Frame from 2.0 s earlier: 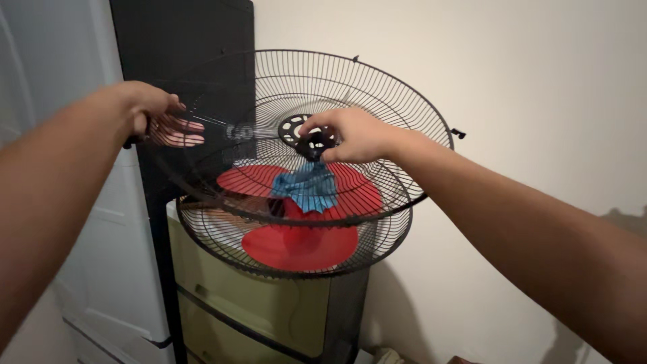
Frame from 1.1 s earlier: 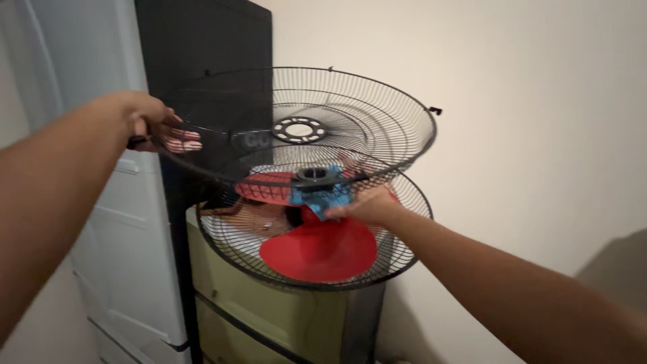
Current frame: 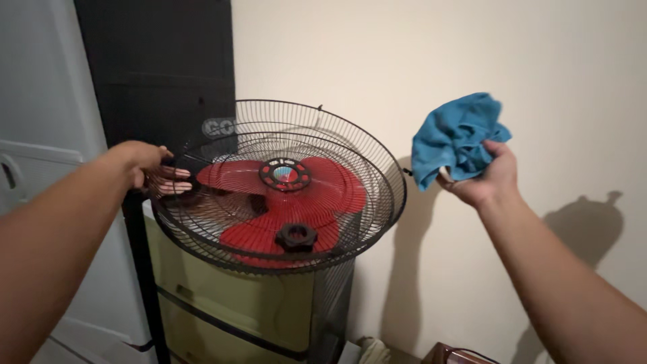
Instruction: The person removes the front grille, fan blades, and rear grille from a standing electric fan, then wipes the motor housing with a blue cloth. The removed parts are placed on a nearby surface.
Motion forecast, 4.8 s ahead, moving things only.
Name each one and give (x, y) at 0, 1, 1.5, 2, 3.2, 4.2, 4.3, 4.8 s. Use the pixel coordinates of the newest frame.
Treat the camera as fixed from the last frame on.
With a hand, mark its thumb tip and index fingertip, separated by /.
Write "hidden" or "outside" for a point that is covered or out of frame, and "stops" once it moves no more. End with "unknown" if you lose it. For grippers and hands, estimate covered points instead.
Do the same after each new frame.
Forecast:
black wire rear fan grille: (283, 179) (423, 184) stops
blue cloth: (458, 139) (451, 136) (488, 133) (551, 196) outside outside outside outside
black plastic lock nut: (296, 237) (314, 237) (314, 237) hidden hidden hidden hidden hidden
left hand: (172, 155)/(185, 170) (214, 129)/(186, 114) (335, 95)/(321, 76) (537, 93)/(512, 93) outside outside outside outside
right hand: (484, 139)/(458, 127) (482, 124)/(452, 122) (528, 114)/(495, 112) (630, 161)/(567, 160) outside outside outside outside

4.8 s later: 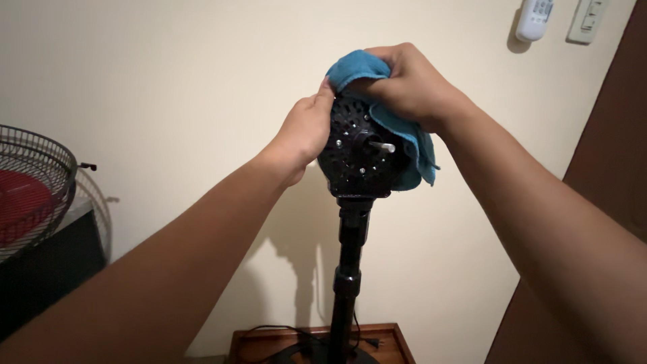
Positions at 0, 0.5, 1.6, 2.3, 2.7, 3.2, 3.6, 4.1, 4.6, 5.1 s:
blue cloth: (396, 119) (406, 123) (422, 132) (410, 139) (408, 136) (411, 143) (414, 138) (421, 145) (400, 172) (403, 184)
left hand: (327, 81)/(350, 112) (330, 85)/(352, 104) (333, 87)/(354, 102) (333, 84)/(346, 98) (331, 85)/(349, 105) (326, 78)/(340, 102) (328, 81)/(346, 105) stops
right hand: (352, 90)/(341, 82) (387, 90)/(380, 83) (399, 98)/(382, 83) (348, 91)/(360, 83) (369, 89)/(366, 83) (338, 115)/(349, 81) (357, 96)/(360, 81) (368, 90)/(354, 78) (412, 103)/(397, 102) (394, 106)/(402, 106)

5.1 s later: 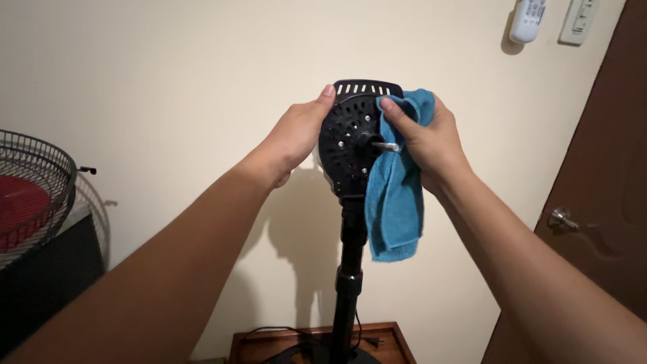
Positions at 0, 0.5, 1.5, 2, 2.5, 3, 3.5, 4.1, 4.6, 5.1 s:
blue cloth: (396, 182) (404, 190) (410, 157) (410, 155) (408, 154) (405, 163) (402, 163) (391, 188) (366, 224) (388, 217)
left hand: (330, 89)/(345, 104) (327, 88)/(341, 103) (328, 87)/(349, 109) (328, 88)/(344, 103) (330, 86)/(343, 103) (330, 86)/(342, 107) (329, 87)/(343, 101) (325, 91)/(344, 108) (321, 96)/(343, 109) (340, 78)/(351, 98)
right hand: (386, 106)/(394, 106) (364, 121)/(377, 105) (369, 101)/(360, 76) (350, 111)/(359, 85) (346, 124)/(352, 80) (342, 126)/(338, 86) (337, 123)/(338, 88) (376, 100)/(372, 90) (390, 145)/(399, 148) (395, 123)/(404, 137)

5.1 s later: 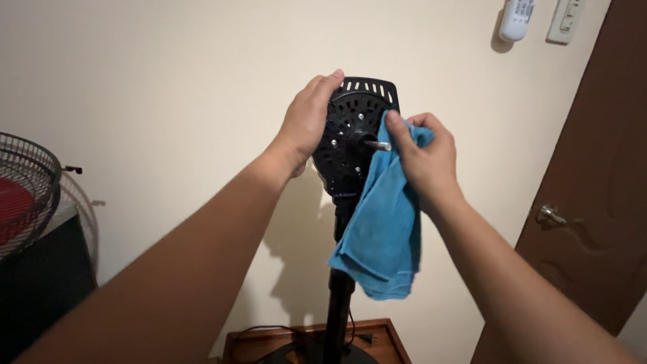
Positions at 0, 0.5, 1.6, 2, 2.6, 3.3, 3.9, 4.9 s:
blue cloth: (384, 214) (391, 228) (434, 223) (368, 214) (380, 251) (368, 255) (343, 265) (388, 249)
right hand: (391, 119)/(400, 134) (383, 150)/(395, 127) (427, 132)/(421, 131) (382, 147)/(400, 136) (380, 185)/(385, 160) (364, 189)/(387, 155) (341, 190)/(379, 154) (387, 187)/(392, 183)

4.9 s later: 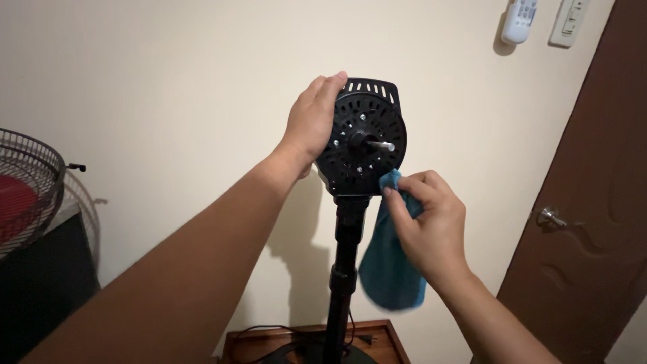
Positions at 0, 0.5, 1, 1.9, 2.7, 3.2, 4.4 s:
blue cloth: (389, 253) (367, 274) (344, 265) (354, 268) (318, 206) (315, 237) (314, 233)
left hand: (339, 75)/(349, 96) (340, 75)/(347, 98) (336, 74)/(346, 95) (354, 219)/(353, 218) (337, 126)/(314, 133) (349, 174)/(319, 128) (332, 147)/(317, 138)
right hand: (389, 190)/(394, 186) (348, 198)/(349, 190) (374, 190)/(357, 185) (352, 185)/(352, 185) (392, 93)/(372, 94) (399, 89)/(372, 103) (400, 87)/(371, 102)

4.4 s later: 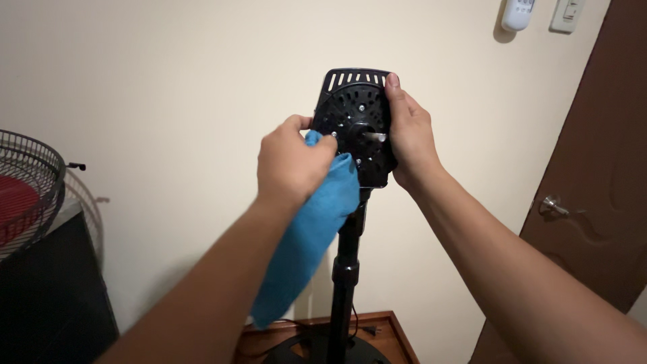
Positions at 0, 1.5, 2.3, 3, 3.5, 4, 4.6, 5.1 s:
blue cloth: (311, 224) (301, 197) (312, 186) (333, 240) (326, 260) (341, 254) (409, 276) (343, 280)
left hand: (328, 138)/(313, 130) (329, 104)/(301, 140) (319, 80)/(330, 98) (329, 150)/(318, 152) (350, 182)/(314, 158) (325, 155)/(329, 176) (279, 121)/(289, 142) (335, 65)/(338, 66)
right hand: (395, 77)/(366, 93) (393, 77)/(364, 96) (394, 77)/(366, 94) (395, 79)/(364, 95) (405, 81)/(363, 95) (398, 170)/(394, 189) (406, 193)/(396, 191) (346, 199)/(365, 196)

